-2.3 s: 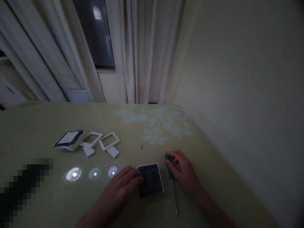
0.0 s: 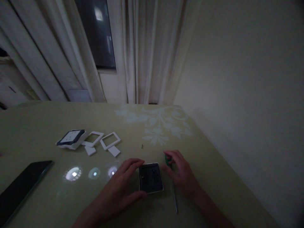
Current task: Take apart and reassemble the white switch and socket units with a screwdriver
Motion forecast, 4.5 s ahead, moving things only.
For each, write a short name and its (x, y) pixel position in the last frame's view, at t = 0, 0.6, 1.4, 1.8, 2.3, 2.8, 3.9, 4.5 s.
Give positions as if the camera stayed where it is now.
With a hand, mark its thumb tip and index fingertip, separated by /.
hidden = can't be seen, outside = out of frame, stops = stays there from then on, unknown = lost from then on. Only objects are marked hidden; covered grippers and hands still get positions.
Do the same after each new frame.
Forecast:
green-handled screwdriver: (171, 176) (178, 163) (146, 153) (147, 152) (148, 157) (142, 160) (144, 159) (145, 165)
left hand: (141, 188)/(144, 164) (143, 187)/(144, 161) (146, 189)/(145, 162) stops
right hand: (161, 166)/(162, 153) (175, 147)/(175, 132) (146, 151)/(144, 133) (146, 149)/(145, 131) (140, 162)/(136, 144) (143, 165)/(130, 149) (148, 155)/(136, 140) (147, 164)/(133, 146)

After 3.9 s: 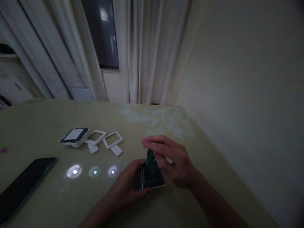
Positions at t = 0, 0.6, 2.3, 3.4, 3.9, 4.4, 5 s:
square white switch base with black interior: (152, 175) (152, 177) (152, 177) (153, 176) (153, 180) (153, 183) (153, 184)
green-handled screwdriver: (149, 160) (151, 165) (148, 163) (149, 159) (150, 162) (151, 169) (151, 168)
right hand: (153, 155)/(141, 141) (152, 164)/(139, 147) (151, 164)/(140, 144) (149, 164)/(140, 149) (153, 165)/(138, 149) (154, 175)/(134, 159) (149, 178)/(143, 162)

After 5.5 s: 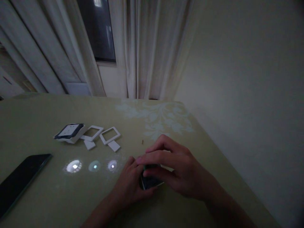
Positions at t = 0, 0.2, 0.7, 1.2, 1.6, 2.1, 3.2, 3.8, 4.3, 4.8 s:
green-handled screwdriver: (148, 167) (150, 160) (150, 163) (164, 150) (173, 136) (182, 127) (206, 121) (206, 121) (208, 122) (191, 134)
small metal screw: (143, 142) (143, 142) (143, 142) (143, 142) (147, 137) (152, 132) (161, 132) (163, 131) (164, 132) (166, 151)
left hand: (152, 186)/(154, 173) (153, 185)/(153, 169) (153, 185)/(154, 168) (150, 189)/(151, 157) (143, 140)/(142, 138) (151, 133)/(151, 131) (159, 133)/(156, 131) (161, 133)/(158, 131) (163, 134)/(158, 132) (167, 151)/(162, 149)
right hand: (147, 172)/(136, 161) (152, 166)/(138, 153) (149, 170)/(135, 150) (164, 152)/(160, 132) (173, 130)/(173, 116) (191, 120)/(196, 106) (234, 110)/(249, 96) (237, 109)/(255, 94) (237, 112)/(257, 93) (198, 125)/(206, 109)

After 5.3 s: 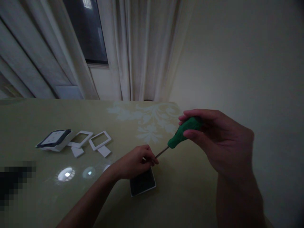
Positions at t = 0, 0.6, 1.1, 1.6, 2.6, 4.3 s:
square white switch base with black interior: (143, 181) (143, 181) (143, 181) (143, 181) (143, 181) (148, 165)
green-handled screwdriver: (176, 139) (174, 138) (168, 144) (157, 153) stops
left hand: (154, 165)/(158, 166) (157, 160)/(156, 159) (155, 163)/(155, 164) (148, 170)/(150, 172) (146, 171)/(147, 173) (148, 175)/(152, 161)
right hand: (180, 131)/(186, 114) (179, 129)/(184, 114) (169, 140)/(173, 125) (151, 157)/(151, 141) (149, 159)/(151, 142) (156, 147)/(143, 133)

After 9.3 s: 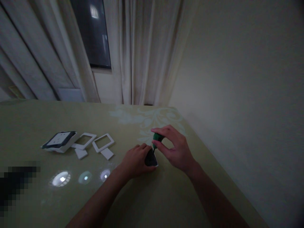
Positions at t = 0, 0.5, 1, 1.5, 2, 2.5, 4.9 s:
square white switch base with black interior: (150, 159) (149, 159) (149, 159) (150, 159) (150, 159) (151, 158) (151, 176)
green-handled screwdriver: (155, 144) (155, 143) (156, 143) (155, 143) (159, 140) (161, 140) (168, 153)
small white switch rocker: (107, 154) (107, 154) (107, 154) (107, 154) (107, 154) (107, 154) (154, 178)
left hand: (154, 167)/(152, 152) (150, 169)/(151, 152) (151, 169)/(152, 149) (151, 169)/(152, 149) (152, 169)/(152, 148) (153, 169)/(152, 149) (153, 184)/(153, 171)
right hand: (154, 139)/(150, 130) (154, 140)/(150, 128) (156, 139)/(153, 128) (156, 140)/(151, 129) (158, 136)/(157, 124) (158, 133)/(161, 123) (170, 153)/(167, 153)

